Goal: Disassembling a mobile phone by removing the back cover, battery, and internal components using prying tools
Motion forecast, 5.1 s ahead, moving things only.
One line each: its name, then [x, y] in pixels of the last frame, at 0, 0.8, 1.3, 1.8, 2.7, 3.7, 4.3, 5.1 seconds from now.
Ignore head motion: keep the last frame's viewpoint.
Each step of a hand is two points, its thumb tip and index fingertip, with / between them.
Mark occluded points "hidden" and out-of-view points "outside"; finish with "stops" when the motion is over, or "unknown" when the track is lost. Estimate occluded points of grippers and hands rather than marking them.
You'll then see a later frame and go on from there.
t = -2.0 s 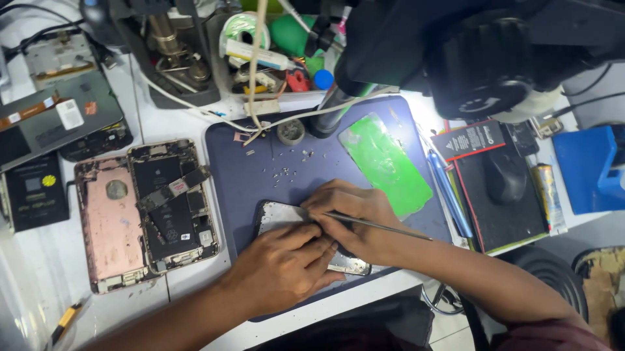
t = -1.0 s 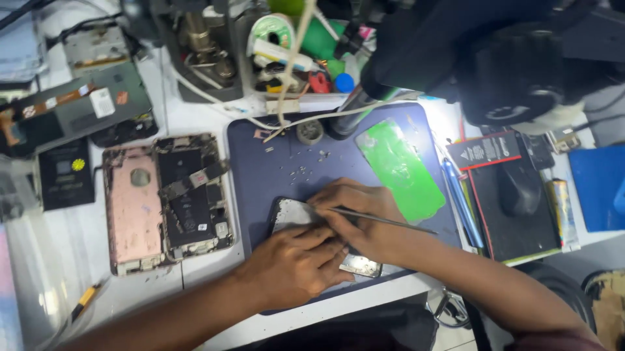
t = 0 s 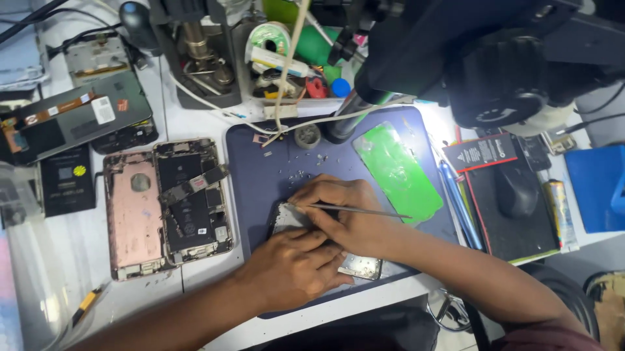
metal tweezers: [353, 210] [353, 208] [357, 209] [351, 205] [339, 176] [347, 192] [374, 212] [393, 247]
silver and black phone frame: [326, 242] [325, 243] [326, 242] [326, 243] [328, 242] [329, 245] [338, 249] [343, 248]
left hand: [357, 280]/[339, 251] [356, 280]/[338, 252] [355, 278]/[338, 253] [356, 278]/[338, 252] [357, 278]/[343, 251] [360, 280]/[315, 270] [305, 234]/[284, 215] [297, 204]/[293, 209]
right hand: [308, 205]/[298, 206] [303, 204]/[296, 204] [302, 206]/[297, 205] [301, 204]/[293, 204] [289, 200]/[287, 196] [306, 213]/[282, 208] [330, 226]/[317, 212] [354, 240]/[344, 228]

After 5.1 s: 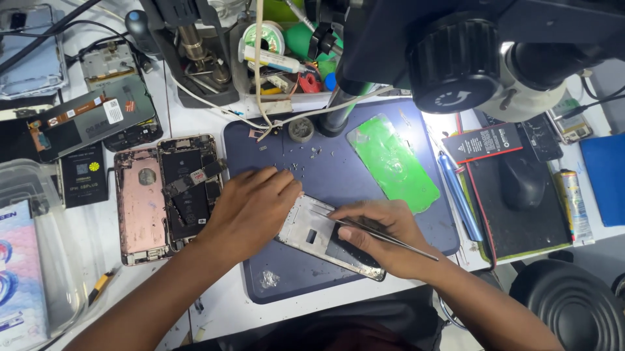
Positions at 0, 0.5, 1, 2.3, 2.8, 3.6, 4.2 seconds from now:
metal tweezers: [379, 235] [373, 237] [369, 240] [367, 241] [368, 241] [404, 213] [414, 232]
left hand: [290, 195]/[285, 200] [293, 184]/[286, 195] [290, 179]/[279, 192] [291, 186]/[286, 196] [297, 186]/[284, 198] [324, 270]/[318, 192] [327, 270]/[316, 204]
right hand: [340, 229]/[331, 217] [336, 230]/[328, 218] [336, 232]/[326, 218] [333, 234]/[325, 218] [333, 238]/[326, 220] [365, 210]/[355, 185] [361, 230]/[359, 223]

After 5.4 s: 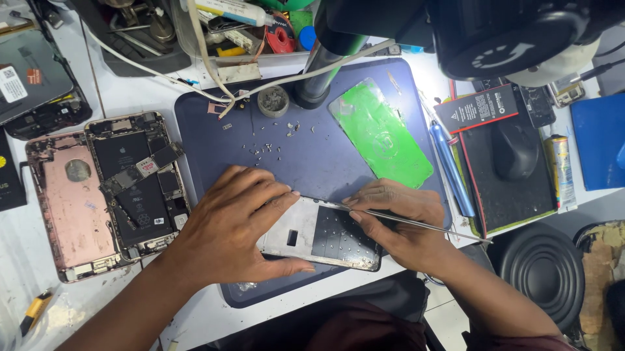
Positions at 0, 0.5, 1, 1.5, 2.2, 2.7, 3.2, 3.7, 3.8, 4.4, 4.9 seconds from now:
metal tweezers: [410, 222] [408, 221] [407, 211] [414, 197] [510, 132] [481, 141] [481, 146] stops
blue pen-shaped rotary tool: [452, 170] [452, 170] [452, 170] [452, 170] [452, 170] [454, 173] [436, 192] [403, 212] [401, 214] [401, 224] [402, 227]
right hand: [351, 215]/[350, 210] [352, 215]/[348, 208] [349, 217]/[346, 207] [360, 213]/[358, 195] [477, 163]/[512, 189] [445, 180]/[463, 185] [430, 208]/[417, 180] [404, 225]/[382, 221] [403, 227]/[382, 224] [388, 229]/[369, 195] [376, 225]/[360, 193]

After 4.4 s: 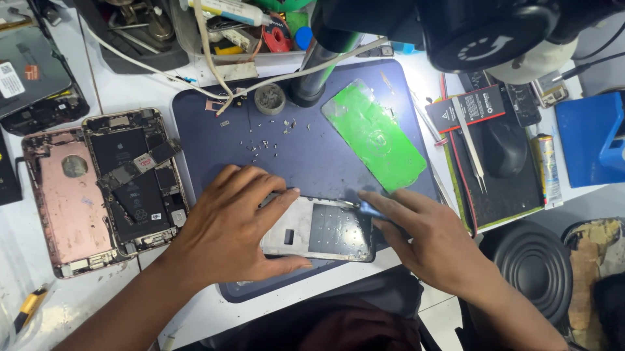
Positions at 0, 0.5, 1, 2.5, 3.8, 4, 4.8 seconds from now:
blue pen-shaped rotary tool: [393, 218] [393, 221] [395, 221] [399, 224] [398, 226] [397, 225] [386, 181]
right hand: [380, 224]/[361, 191] [369, 220]/[353, 189] [369, 221]/[354, 190] [354, 219]/[338, 191] [351, 220]/[337, 193] [354, 220]/[338, 191] [324, 210]/[321, 196]

